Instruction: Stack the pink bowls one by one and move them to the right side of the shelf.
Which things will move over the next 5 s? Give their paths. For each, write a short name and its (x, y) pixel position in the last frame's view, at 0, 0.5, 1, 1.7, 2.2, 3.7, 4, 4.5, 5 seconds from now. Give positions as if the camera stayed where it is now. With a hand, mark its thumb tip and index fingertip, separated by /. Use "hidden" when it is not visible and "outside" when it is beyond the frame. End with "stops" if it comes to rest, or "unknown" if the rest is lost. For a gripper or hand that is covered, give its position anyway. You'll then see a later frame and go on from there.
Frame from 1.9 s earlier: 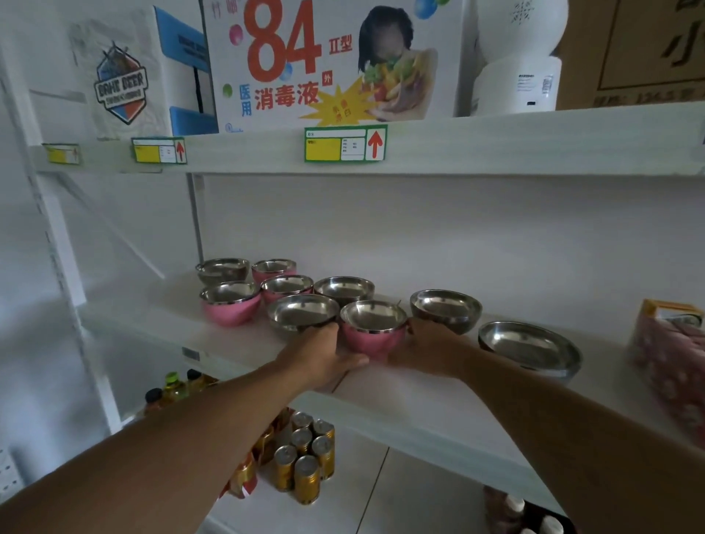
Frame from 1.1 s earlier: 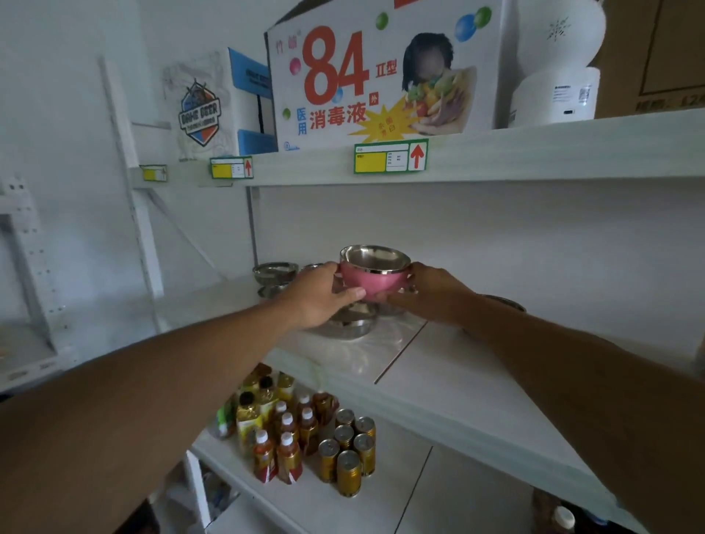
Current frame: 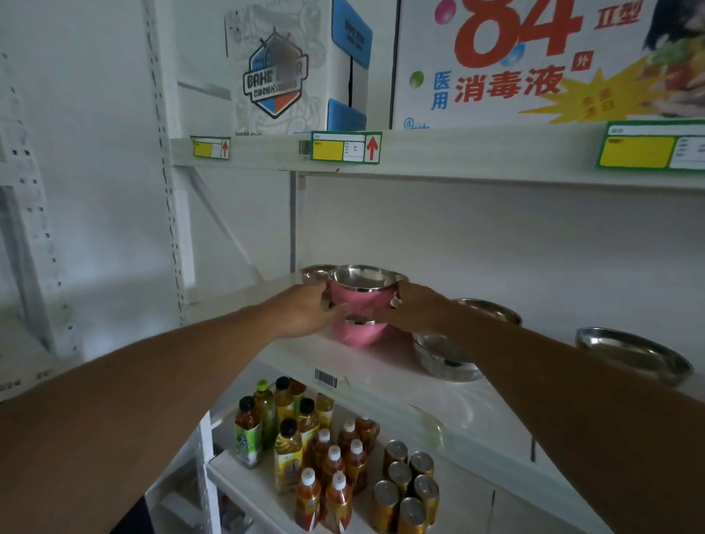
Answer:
pink bowl with steel rim: (363, 290) (356, 304) (355, 303) (340, 295) stops
pink bowl with steel rim: (420, 306) (420, 306) (420, 306) (420, 306) (420, 306) (420, 306) (419, 302) (423, 273) (377, 260)
left hand: (361, 307)/(353, 290) (358, 331)/(357, 306) (347, 291)/(341, 301) (325, 306)/(326, 302) (344, 327)/(332, 309) (396, 328)/(389, 319) (401, 322)/(412, 320) (405, 286)/(393, 282) (358, 272)/(337, 261)
right hand: (363, 311)/(372, 299) (367, 331)/(381, 324) (365, 305)/(383, 325) (348, 318)/(361, 308) (418, 312)/(428, 289) (431, 309)/(433, 298) (427, 316)/(432, 311) (433, 281)/(434, 267) (389, 267)/(385, 259)

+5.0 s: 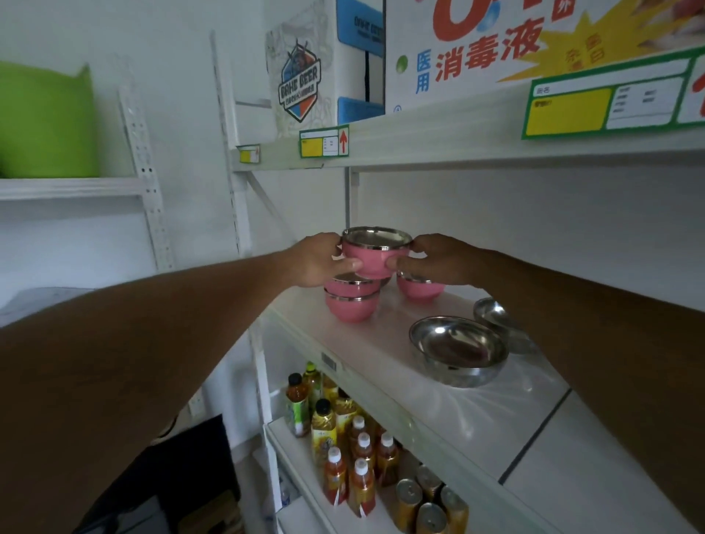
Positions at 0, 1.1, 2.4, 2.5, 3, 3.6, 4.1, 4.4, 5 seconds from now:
pink bowl with steel rim: (376, 251) (347, 266) (337, 262) stops
pink bowl with steel rim: (421, 286) (421, 286) (421, 286) (421, 286) (421, 286) (421, 286) (420, 280) (423, 278) (432, 263)
left hand: (360, 263)/(349, 252) (336, 277)/(340, 279) (312, 296)/(300, 278) (324, 298)/(303, 280) (405, 298)/(385, 302) (423, 284)/(411, 285) (411, 285)/(403, 286) (418, 286)/(409, 284) (429, 273)/(419, 261)
right hand: (386, 259)/(397, 251) (358, 275)/(358, 277) (417, 301)/(429, 291) (427, 302)/(438, 293) (446, 298)/(463, 277) (432, 293)/(453, 275) (426, 292)/(444, 287) (429, 291)/(447, 287) (433, 274)/(454, 278)

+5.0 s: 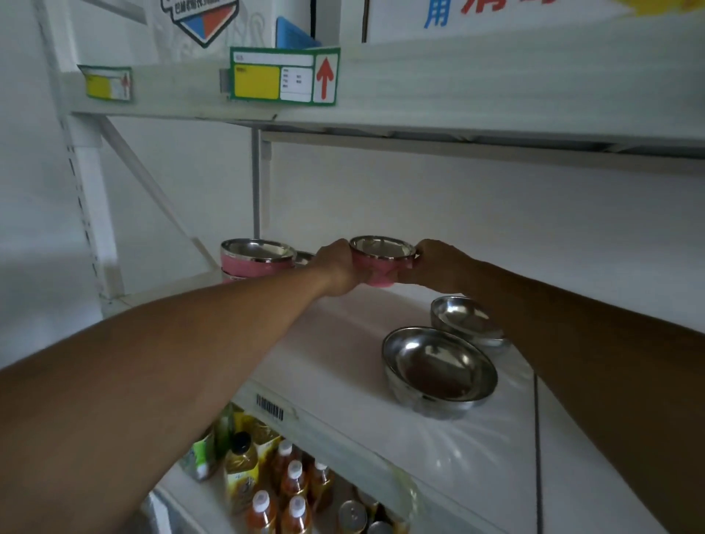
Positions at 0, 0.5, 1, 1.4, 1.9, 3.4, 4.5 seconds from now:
pink bowl with steel rim: (382, 260) (371, 290) (310, 271) (249, 222) (243, 218) (245, 237) (247, 241)
left hand: (381, 273)/(364, 258) (371, 307)/(358, 289) (316, 287)/(308, 268) (249, 238)/(250, 225) (253, 233)/(242, 226) (218, 219)/(216, 229) (207, 320)/(195, 280)
right hand: (386, 274)/(406, 277) (381, 317)/(393, 297) (320, 286)/(354, 279) (258, 239)/(301, 234) (254, 228)/(294, 227) (251, 259)/(304, 241) (269, 332)/(306, 294)

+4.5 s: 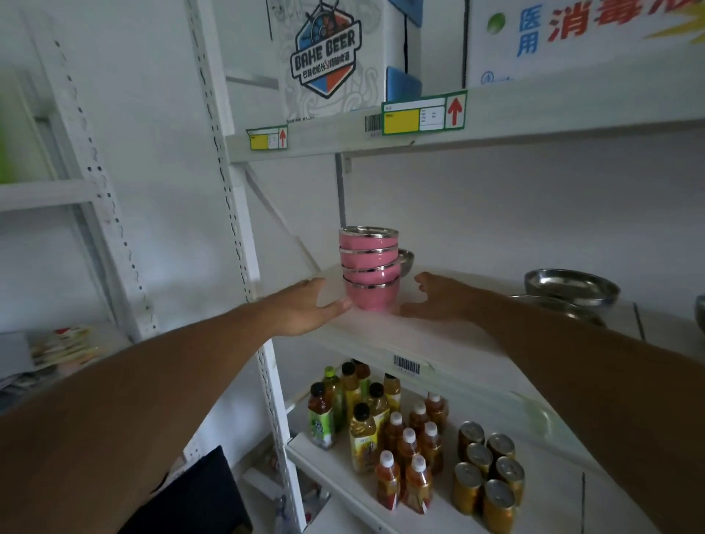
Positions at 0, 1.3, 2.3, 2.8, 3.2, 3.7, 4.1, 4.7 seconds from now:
pink bowl with steel rim: (371, 274) (375, 269) (592, 340) outside outside outside outside outside
pink bowl with steel rim: (372, 295) (369, 288) (596, 395) outside outside outside outside outside
pink bowl with steel rim: (369, 258) (373, 251) (598, 301) outside outside outside outside outside
pink bowl with steel rim: (368, 239) (372, 230) (603, 255) outside outside outside outside outside
left hand: (354, 300)/(325, 276) (368, 289)/(374, 272) (616, 406)/(598, 360) outside outside outside outside outside
right hand: (393, 309)/(411, 279) (371, 291)/(375, 277) (600, 401)/(588, 352) outside unknown

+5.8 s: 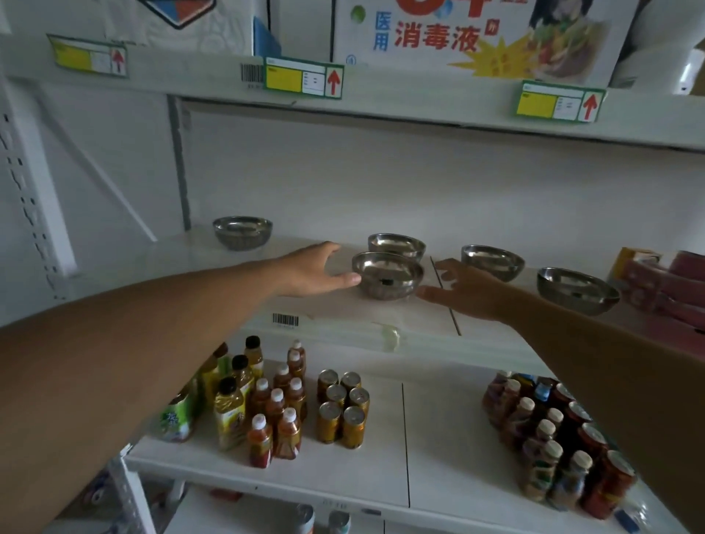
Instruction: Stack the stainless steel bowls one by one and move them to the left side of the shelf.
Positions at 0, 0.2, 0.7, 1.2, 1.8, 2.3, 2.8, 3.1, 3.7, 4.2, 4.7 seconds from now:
stainless steel bowl: (387, 275) (387, 275) (387, 275) (392, 267) (396, 217) (398, 235) stops
left hand: (360, 278)/(340, 241) (363, 288)/(340, 252) (394, 303)/(355, 256) (384, 285)/(373, 266) (387, 234)/(381, 221) (395, 244)/(393, 234) (376, 245)/(351, 222) (369, 263)/(344, 238) (379, 292)/(338, 256) (313, 293)/(268, 256) (217, 250)/(191, 226)
right hand: (419, 292)/(432, 266) (415, 299)/(431, 268) (416, 302)/(420, 273) (402, 287)/(402, 265) (400, 231)/(419, 224) (403, 247)/(405, 245) (401, 254)/(422, 240) (402, 270)/(428, 256) (401, 297)/(408, 262) (344, 294)/(353, 265) (259, 264)/(282, 242)

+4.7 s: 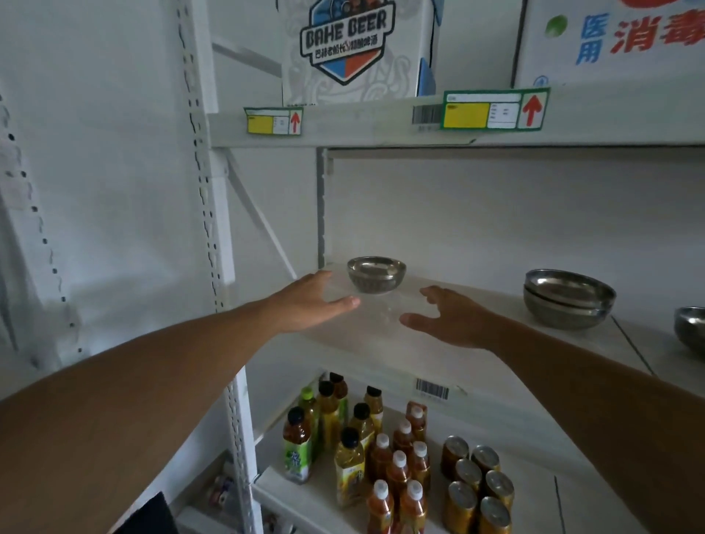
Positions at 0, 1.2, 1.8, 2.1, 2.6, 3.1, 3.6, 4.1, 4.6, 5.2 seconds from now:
stainless steel bowl: (376, 274) (375, 273) (412, 253) (474, 244) (571, 257) (575, 275) (570, 281) stops
left hand: (360, 299)/(332, 270) (364, 292)/(354, 267) (398, 264)/(392, 246) (457, 257)/(448, 242) (555, 269)/(536, 246) (570, 291)/(549, 268) (566, 307)/(507, 275) (580, 342)/(564, 333) (687, 379)/(623, 323) outside
right hand: (401, 317)/(421, 289) (377, 295)/(391, 278) (408, 268)/(440, 263) (470, 257)/(499, 257) (575, 274)/(599, 279) (584, 295)/(602, 292) (591, 309)/(612, 297) (630, 358)/(682, 345) outside outside

